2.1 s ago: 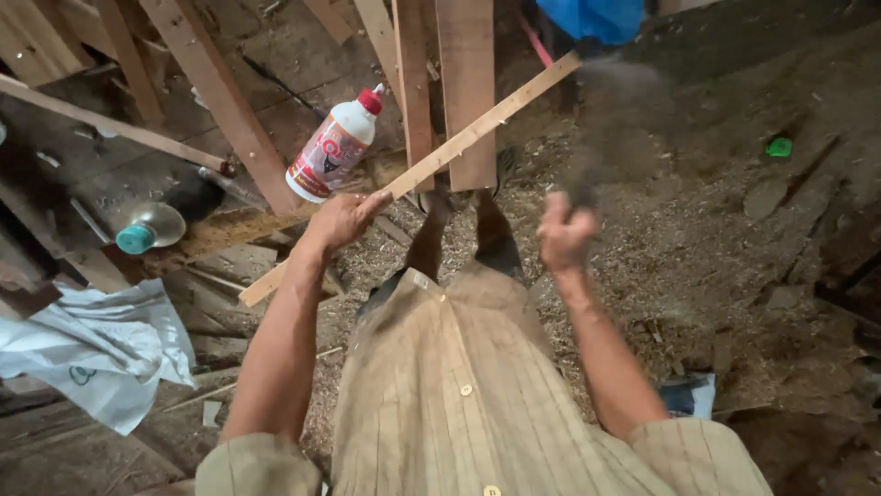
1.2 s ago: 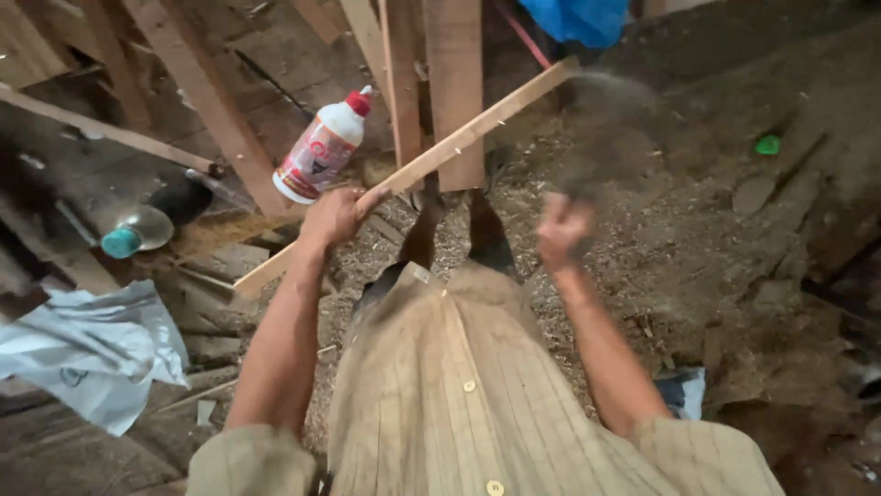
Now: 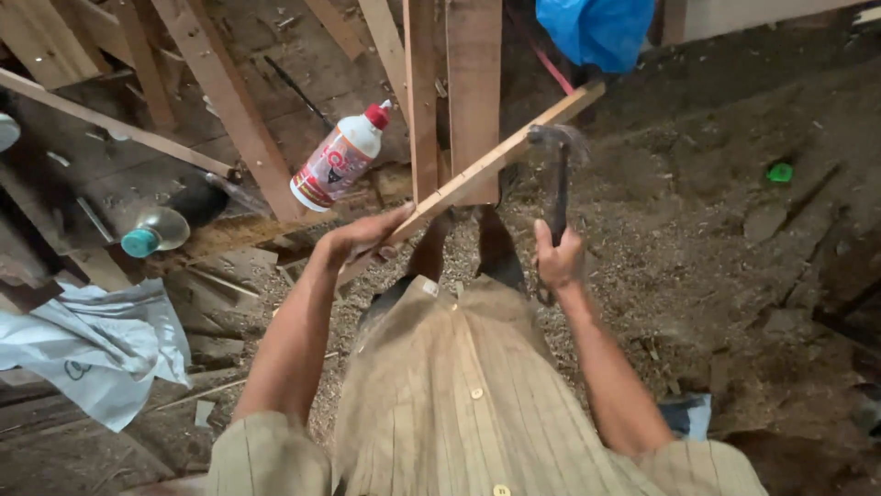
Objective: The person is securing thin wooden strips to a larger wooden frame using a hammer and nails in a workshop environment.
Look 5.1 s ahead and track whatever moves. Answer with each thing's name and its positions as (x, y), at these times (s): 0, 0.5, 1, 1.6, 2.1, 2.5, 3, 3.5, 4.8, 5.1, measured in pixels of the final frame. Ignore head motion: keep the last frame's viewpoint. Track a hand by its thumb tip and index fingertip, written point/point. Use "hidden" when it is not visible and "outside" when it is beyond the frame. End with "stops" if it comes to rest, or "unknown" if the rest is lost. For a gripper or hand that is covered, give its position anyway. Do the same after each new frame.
thin wooden strip with nails: (446, 194) (428, 198) (428, 199) (433, 196) (419, 183) (430, 168) (428, 170) (427, 166) (432, 175) (444, 183)
claw hammer with dark handle: (560, 207) (578, 186) (545, 192) (564, 195) (592, 213) (545, 182) (583, 181) (579, 192) (551, 207) (533, 219)
left hand: (415, 208)/(409, 229) (409, 207)/(401, 229) (402, 204)/(405, 224) (406, 200)/(409, 223) (397, 207)/(378, 231) (399, 190)/(383, 217) (400, 186)/(388, 213) (396, 184)/(383, 212) (409, 192)/(397, 220) (423, 193)/(420, 226)
right hand: (543, 222)/(542, 247) (556, 210)/(542, 242) (527, 209)/(528, 235) (543, 216)/(544, 249) (568, 232)/(569, 240) (530, 205)/(541, 203) (560, 206)/(563, 214) (545, 213)/(569, 202) (528, 230)/(534, 242) (504, 239)/(515, 242)

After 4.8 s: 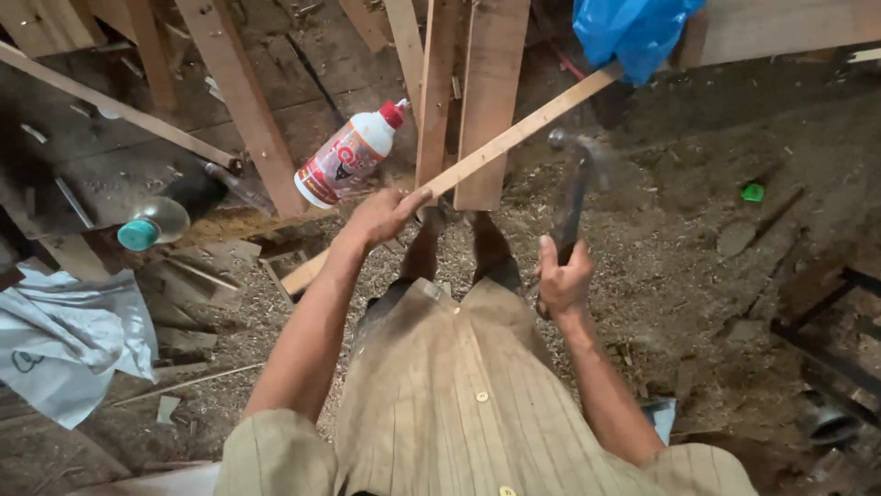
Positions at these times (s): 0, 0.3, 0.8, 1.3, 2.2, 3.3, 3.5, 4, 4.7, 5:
thin wooden strip with nails: (452, 176) (463, 185) (453, 194) (447, 189) (482, 82) (395, 191) (408, 203) (439, 272) (400, 297) (398, 299)
claw hammer with dark handle: (569, 216) (549, 227) (567, 192) (536, 209) (583, 248) (681, 214) (640, 228) (568, 190) (532, 183) (558, 159)
left hand: (429, 193)/(411, 219) (442, 194)/(435, 226) (433, 202)/(427, 223) (436, 211)/(433, 214) (514, 140)/(509, 139) (331, 247)/(338, 196) (356, 311)/(369, 301) (414, 371)/(425, 371) (384, 353)/(389, 370) (382, 351)/(389, 367)
right hand: (544, 238)/(548, 250) (519, 245)/(530, 249) (546, 212)/(557, 214) (525, 225)/(538, 217) (562, 253)/(567, 258) (647, 223)/(660, 218) (616, 241)/(617, 249) (557, 212)/(562, 156) (528, 206)/(526, 152) (539, 192)/(563, 148)

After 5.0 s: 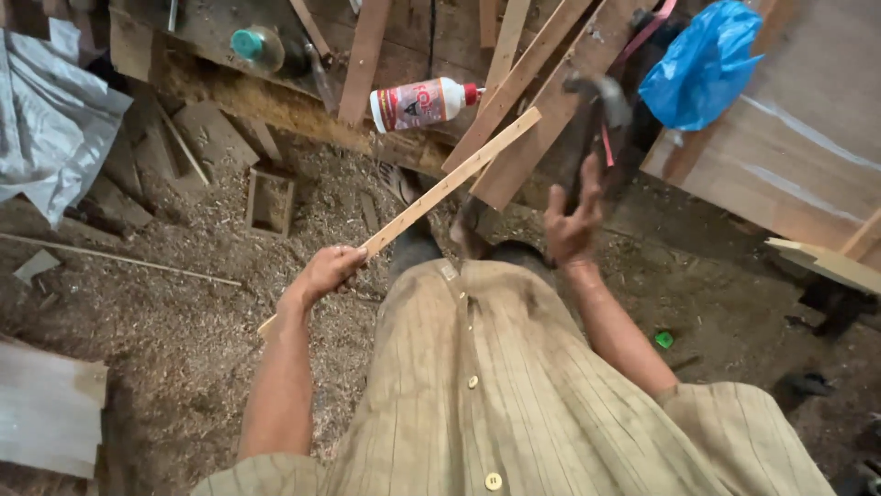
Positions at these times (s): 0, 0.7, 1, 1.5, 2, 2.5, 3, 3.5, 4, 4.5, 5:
thin wooden strip with nails: (401, 223) (403, 226) (401, 235) (426, 212) (445, 204) (444, 204) (462, 211) (426, 192) (445, 185) (437, 181) (437, 186)
claw hammer with dark handle: (584, 165) (527, 196) (523, 192) (589, 172) (569, 200) (594, 193) (598, 204) (554, 182) (554, 168) (538, 175) (541, 161)
left hand: (365, 256)/(359, 275) (366, 256)/(362, 275) (372, 263)/(361, 287) (399, 250)/(391, 237) (407, 257)/(398, 236) (409, 258)/(401, 239) (422, 247)/(418, 269) (390, 210)/(386, 233) (400, 208)/(398, 223) stops
right hand: (557, 186)/(592, 157) (522, 219)/(527, 173) (518, 219)/(507, 171) (580, 189)/(602, 140) (563, 220)/(573, 182) (579, 213)/(599, 174) (588, 221)/(615, 185) (551, 199)/(553, 159) (546, 187)/(553, 142) (535, 191)/(536, 152) (542, 182)/(548, 141)

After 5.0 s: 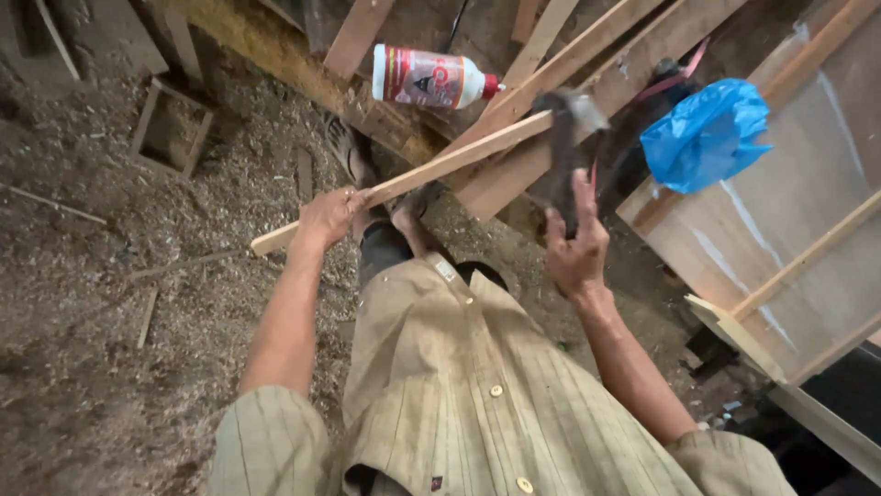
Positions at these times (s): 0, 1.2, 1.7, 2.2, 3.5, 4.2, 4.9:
thin wooden strip with nails: (420, 176) (421, 170) (423, 174) (430, 177) (444, 174) (448, 180) (446, 186)
claw hammer with dark handle: (562, 190) (560, 180) (541, 187) (584, 189) (568, 230) (557, 236) (564, 247)
left hand: (368, 189)/(356, 213) (366, 187)/(365, 203) (369, 184)/(366, 203) (379, 191)/(374, 212) (405, 194)/(389, 191) (409, 197)/(397, 193) (410, 203)/(401, 198)
right hand: (553, 212)/(579, 173) (544, 214)/(573, 187) (533, 208)/(548, 178) (572, 205)/(612, 172) (558, 240)/(575, 199) (555, 253)/(554, 211) (557, 265)/(575, 217)

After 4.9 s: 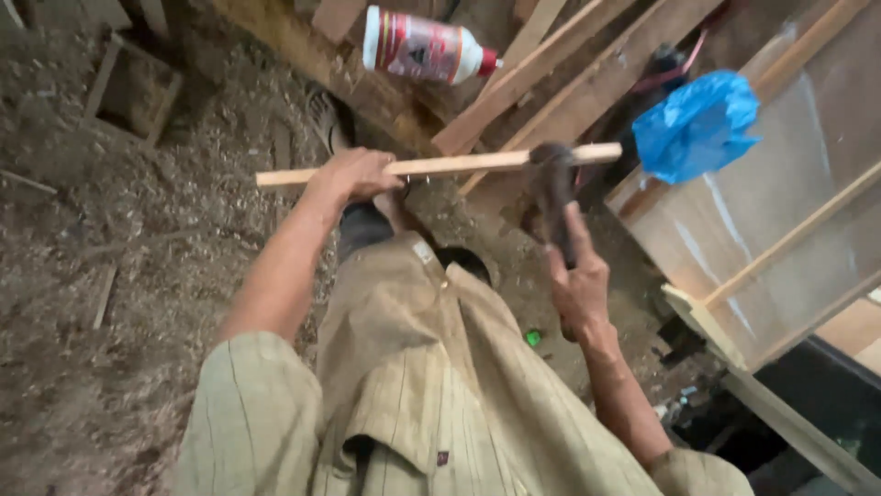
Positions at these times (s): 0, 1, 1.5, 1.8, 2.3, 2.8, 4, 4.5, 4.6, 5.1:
thin wooden strip with nails: (439, 165) (448, 135) (445, 144) (446, 142) (448, 149) (487, 163) (491, 126) (479, 123) stops
claw hammer with dark handle: (560, 231) (591, 155) (534, 189) (603, 149) (609, 165) (562, 230) (571, 193) (557, 182) (586, 176) (560, 179)
left hand: (401, 182)/(391, 176) (404, 152)/(375, 159) (409, 160)/(380, 170) (410, 150)/(377, 162) (415, 166)/(390, 172) (413, 202)/(411, 180) (422, 138)/(381, 161) (419, 131)/(380, 142) (425, 130)/(384, 146) (427, 126)/(379, 144)
right hand: (552, 250)/(573, 202) (576, 181)/(609, 139) (527, 209)/(539, 170) (576, 177)/(599, 158) (586, 182)/(595, 185) (547, 237)/(558, 236) (556, 205)/(575, 173) (546, 192)/(566, 162) (562, 194)/(593, 175) (543, 191)/(559, 166)

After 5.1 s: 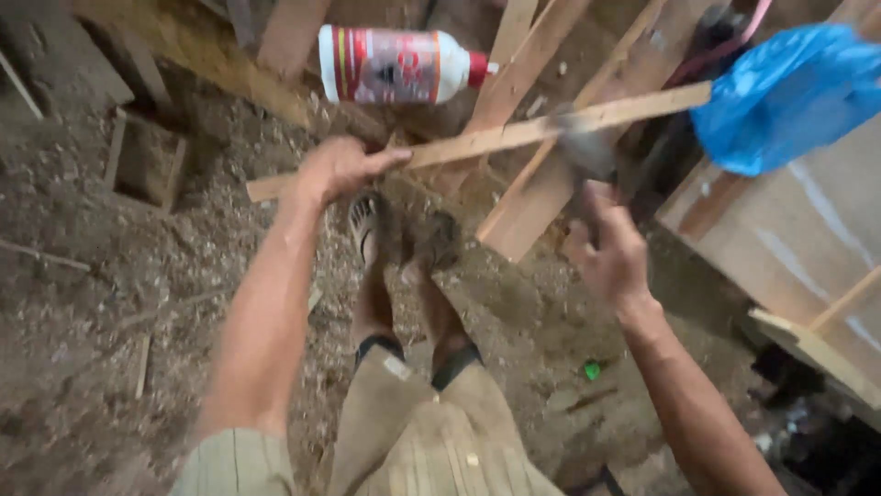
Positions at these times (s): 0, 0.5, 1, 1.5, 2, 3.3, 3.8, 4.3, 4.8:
thin wooden strip with nails: (480, 142) (496, 150) (513, 147) (506, 152) (506, 157) (496, 147) (500, 141) (497, 147) (509, 145)
claw hammer with dark handle: (595, 204) (604, 206) (643, 182) (627, 189) (637, 183) (683, 155) (606, 202) (597, 201) (635, 199)
left hand: (412, 162)/(365, 190) (424, 159)/(406, 172) (457, 144)/(413, 146) (452, 148)/(411, 177) (452, 151)/(407, 172) (439, 152)/(400, 171) (441, 142)/(408, 155) (439, 153)/(420, 166) (448, 147)/(419, 165)
right hand: (574, 221)/(590, 188) (590, 232)/(618, 185) (631, 205)/(666, 143) (626, 210)/(600, 164) (630, 216)/(593, 155) (670, 178)/(721, 119) (599, 228)/(602, 162) (583, 213)/(606, 167) (619, 219)/(627, 229)

